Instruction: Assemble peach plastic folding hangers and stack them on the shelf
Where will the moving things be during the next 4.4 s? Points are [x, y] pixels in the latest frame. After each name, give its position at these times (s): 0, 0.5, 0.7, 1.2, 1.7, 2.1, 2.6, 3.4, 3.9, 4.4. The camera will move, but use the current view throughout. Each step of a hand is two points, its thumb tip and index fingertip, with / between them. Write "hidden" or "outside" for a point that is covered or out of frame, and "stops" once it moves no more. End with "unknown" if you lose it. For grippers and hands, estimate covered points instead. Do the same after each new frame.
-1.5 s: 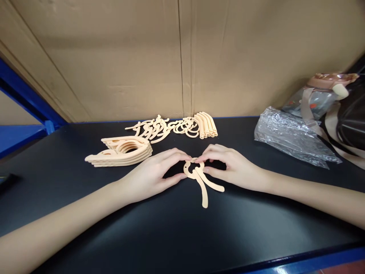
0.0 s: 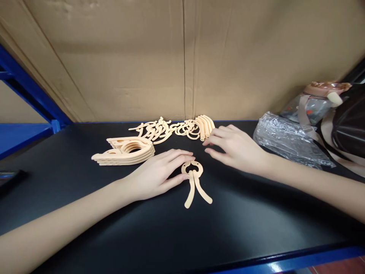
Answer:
peach hanger hook: hidden hidden hidden [191, 130] [191, 106] [184, 149] [176, 144] [178, 149] [179, 148] [183, 149]
left hand: [187, 175]/[196, 162] [181, 167]/[189, 167] [182, 168]/[189, 169] [183, 168]/[190, 169] [179, 160]/[186, 152] [183, 172]/[188, 159] [184, 166]/[183, 161] [184, 164]/[183, 160] [183, 163]/[182, 159] [184, 161]/[186, 151]
right hand: [206, 149]/[205, 148] [187, 136]/[194, 133] [192, 132]/[194, 134] [194, 132]/[196, 135] [201, 107]/[200, 110] [186, 145]/[190, 153] [189, 126]/[188, 130] [207, 124]/[212, 122] [209, 125]/[211, 121] [216, 108]/[216, 104]

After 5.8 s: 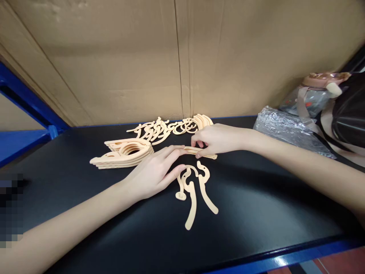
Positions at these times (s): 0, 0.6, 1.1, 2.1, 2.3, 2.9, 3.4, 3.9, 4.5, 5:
peach hanger hook: [180, 172] [180, 172] [180, 172] [178, 178] [185, 149] [190, 129] [190, 131] [188, 127] [201, 141] [198, 148]
peach curved hanger arm: [193, 151] [193, 151] [178, 155] [193, 154] [196, 154] [194, 153] [196, 157] [200, 155] [154, 207] [154, 207]
left hand: [184, 166]/[189, 153] [180, 161]/[188, 151] [172, 158]/[183, 155] [175, 162]/[184, 157] [175, 160]/[183, 158] [179, 161]/[180, 156] [178, 160]/[175, 162] [174, 143]/[176, 149] [197, 173]/[196, 179] [193, 180]/[195, 186]
right hand: [197, 156]/[196, 151] [196, 155]/[203, 151] [189, 165]/[193, 166] [183, 178]/[183, 177] [190, 152]/[184, 149] [191, 138]/[182, 136] [186, 143]/[178, 143] [184, 134]/[180, 137] [198, 162]/[193, 145] [198, 158]/[198, 161]

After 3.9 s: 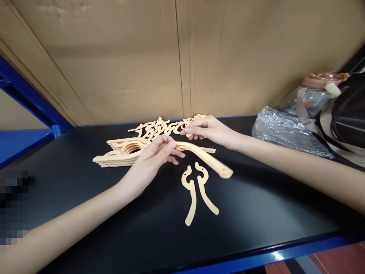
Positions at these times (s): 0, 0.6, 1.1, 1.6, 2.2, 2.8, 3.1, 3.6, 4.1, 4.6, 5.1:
peach hanger hook: [188, 126] [200, 140] [198, 147] [197, 146] [190, 145] [188, 148] [191, 151] [206, 140] [206, 137] [202, 143] [200, 147]
peach curved hanger arm: [200, 154] [155, 203] [155, 203] [178, 158] [153, 161] [154, 159] [157, 159] [168, 164] [167, 161] [172, 162] [174, 164]
left hand: [174, 142]/[176, 147] [196, 171]/[196, 177] [193, 177]/[194, 183] [183, 160]/[182, 168] [189, 169]/[190, 172] [190, 168]/[190, 174] [192, 171]/[191, 178] [188, 168]/[192, 166] [187, 164]/[182, 171] [193, 171]/[186, 176] [196, 176]/[190, 176]
right hand: [184, 133]/[180, 136] [197, 161]/[193, 144] [197, 156]/[198, 160] [200, 156]/[195, 154] [197, 156]/[190, 158] [197, 160]/[188, 149] [195, 162]/[194, 163] [199, 153]/[200, 154] [202, 149]/[198, 150] [202, 152]/[192, 142] [200, 159]/[191, 151]

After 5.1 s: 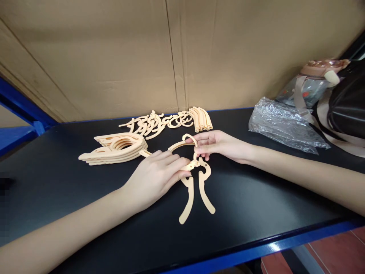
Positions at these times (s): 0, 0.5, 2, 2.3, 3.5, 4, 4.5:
peach hanger hook: [194, 141] [197, 138] [197, 139] [197, 139] [172, 135] [165, 135] [171, 143]
peach curved hanger arm: [167, 159] [163, 163] [160, 166] [160, 167] [145, 179] [144, 178] [149, 187]
peach curved hanger arm: [185, 142] [185, 142] [185, 142] [185, 142] [192, 148] [199, 147] [195, 154]
left hand: [191, 171]/[184, 172] [189, 170]/[182, 170] [186, 169]/[182, 165] [185, 168]/[184, 158] [177, 160]/[176, 158] [170, 148]/[178, 149] [180, 164]/[186, 164]
right hand: [194, 153]/[185, 145] [195, 149]/[188, 143] [194, 152]/[185, 131] [193, 153]/[185, 131] [195, 149]/[192, 145] [206, 139]/[203, 144] [196, 160]/[202, 155]

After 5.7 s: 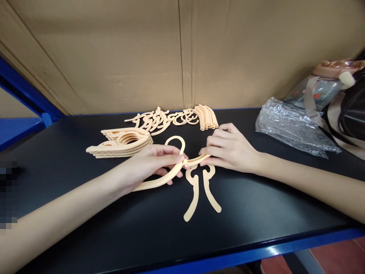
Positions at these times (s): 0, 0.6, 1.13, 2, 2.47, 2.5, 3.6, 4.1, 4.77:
peach hanger hook: [182, 141] [182, 138] [184, 135] [186, 136] [186, 134] [186, 134] [189, 132] [190, 134] [185, 134]
peach curved hanger arm: [160, 181] [162, 180] [163, 177] [164, 177] [162, 179] [162, 179] [165, 194] [167, 196] [160, 187]
left hand: [189, 159]/[189, 163] [191, 159]/[186, 167] [189, 156]/[192, 156] [189, 158]/[194, 156] [188, 156]/[191, 162] [188, 156]/[191, 163] [199, 157]/[196, 160] [201, 158]/[193, 165] [188, 150]/[189, 157]
right hand: [203, 164]/[202, 154] [202, 170]/[206, 159] [203, 168]/[208, 158] [203, 168]/[207, 158] [201, 166]/[204, 157] [201, 166]/[203, 157] [195, 167]/[200, 163] [195, 163]/[203, 164] [196, 162]/[201, 158]

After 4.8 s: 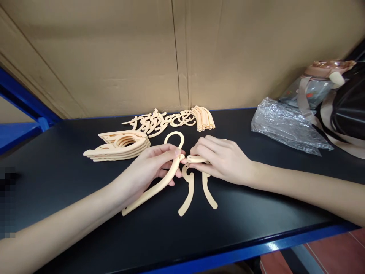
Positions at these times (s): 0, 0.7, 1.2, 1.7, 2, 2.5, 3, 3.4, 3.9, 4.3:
peach hanger hook: [181, 136] [176, 134] [175, 133] [174, 135] [174, 134] [180, 137] [179, 130] [179, 129] [181, 128] [180, 126]
peach curved hanger arm: [156, 189] [151, 183] [151, 180] [150, 179] [150, 178] [151, 182] [155, 180] [157, 178] [159, 169] [159, 169]
peach curved hanger arm: [201, 160] [204, 142] [201, 146] [197, 151] [194, 153] [195, 153] [196, 154] [196, 155] [193, 159] [192, 157]
left hand: [184, 152]/[185, 158] [178, 150]/[179, 154] [176, 148]/[179, 150] [175, 148]/[179, 153] [174, 146]/[181, 148] [179, 152]/[186, 154] [184, 152]/[181, 157] [185, 153]/[180, 157] [180, 150]/[183, 152] [179, 148]/[183, 146]
right hand: [192, 163]/[198, 159] [203, 148]/[200, 142] [199, 150]/[204, 152] [197, 155]/[196, 157] [196, 155]/[191, 153] [197, 156]/[197, 152] [198, 156]/[199, 151] [198, 156]/[198, 152] [197, 162]/[197, 156] [197, 160]/[198, 155]

